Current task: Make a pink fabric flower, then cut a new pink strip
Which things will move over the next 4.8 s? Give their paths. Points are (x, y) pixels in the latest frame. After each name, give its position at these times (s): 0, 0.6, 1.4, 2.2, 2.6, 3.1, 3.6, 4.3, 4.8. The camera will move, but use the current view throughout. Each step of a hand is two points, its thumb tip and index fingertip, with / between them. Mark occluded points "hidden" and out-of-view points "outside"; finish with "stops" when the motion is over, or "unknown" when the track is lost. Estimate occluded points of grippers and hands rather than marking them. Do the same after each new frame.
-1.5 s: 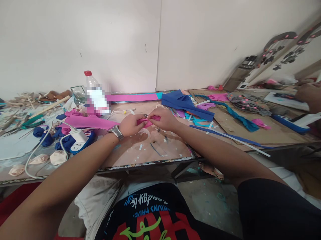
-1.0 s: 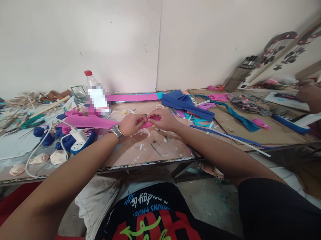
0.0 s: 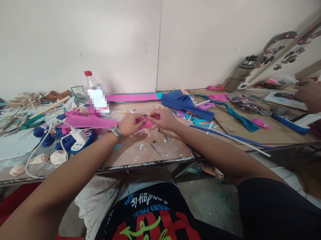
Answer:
left hand: (146, 120)/(142, 125) (145, 119)/(144, 123) (144, 114)/(144, 117) (145, 114)/(144, 117) (145, 113)/(144, 115) (148, 114)/(148, 114) (144, 111)/(141, 117) (146, 118)/(143, 123) (147, 120)/(143, 125)
right hand: (151, 118)/(149, 118) (151, 119)/(148, 118) (149, 118)/(150, 114) (146, 124)/(147, 127) (145, 121)/(146, 125) (145, 121)/(144, 126) (146, 127)/(150, 130) (152, 118)/(150, 117) (154, 118)/(151, 117)

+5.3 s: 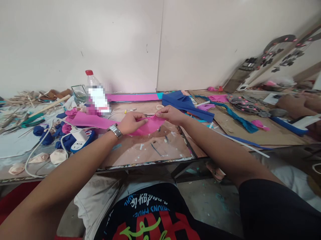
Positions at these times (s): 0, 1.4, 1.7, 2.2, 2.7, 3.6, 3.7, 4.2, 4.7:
left hand: (148, 120)/(144, 125) (152, 122)/(150, 123) (152, 122)/(151, 124) (151, 120)/(149, 122) (150, 118)/(148, 120) (153, 122)/(151, 125) (153, 123)/(151, 125) (152, 124)/(150, 127) (152, 125)/(148, 128)
right hand: (155, 116)/(154, 118) (153, 117)/(152, 121) (155, 114)/(153, 120) (156, 113)/(157, 117) (160, 113)/(160, 118) (159, 117)/(156, 118) (159, 117)/(157, 118) (156, 117)/(154, 118) (154, 122)/(154, 122)

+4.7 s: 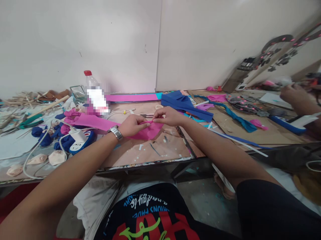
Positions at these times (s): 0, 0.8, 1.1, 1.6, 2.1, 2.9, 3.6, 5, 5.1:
left hand: (151, 125)/(148, 128) (150, 122)/(147, 128) (148, 122)/(148, 126) (150, 119)/(147, 125) (150, 118)/(145, 125) (145, 116)/(140, 122) (149, 118)/(148, 122) (149, 122)/(149, 124) (150, 123)/(149, 124)
right hand: (153, 122)/(153, 122) (150, 122)/(149, 121) (150, 122)/(148, 121) (150, 122)/(148, 121) (149, 121)/(148, 120) (152, 117)/(150, 116) (151, 118)/(150, 118) (151, 122)/(151, 124) (152, 123)/(152, 124)

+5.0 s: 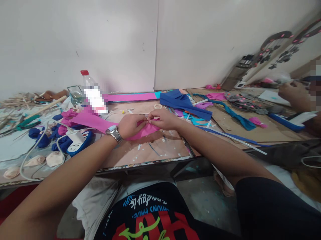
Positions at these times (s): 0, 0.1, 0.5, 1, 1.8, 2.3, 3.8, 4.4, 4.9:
right hand: (150, 122)/(150, 123) (150, 122)/(151, 124) (151, 123)/(151, 124) (150, 123)/(150, 124) (152, 123)/(153, 125) (155, 121)/(157, 122) (149, 122)/(148, 122) (149, 122)/(148, 123) (151, 122)/(152, 123)

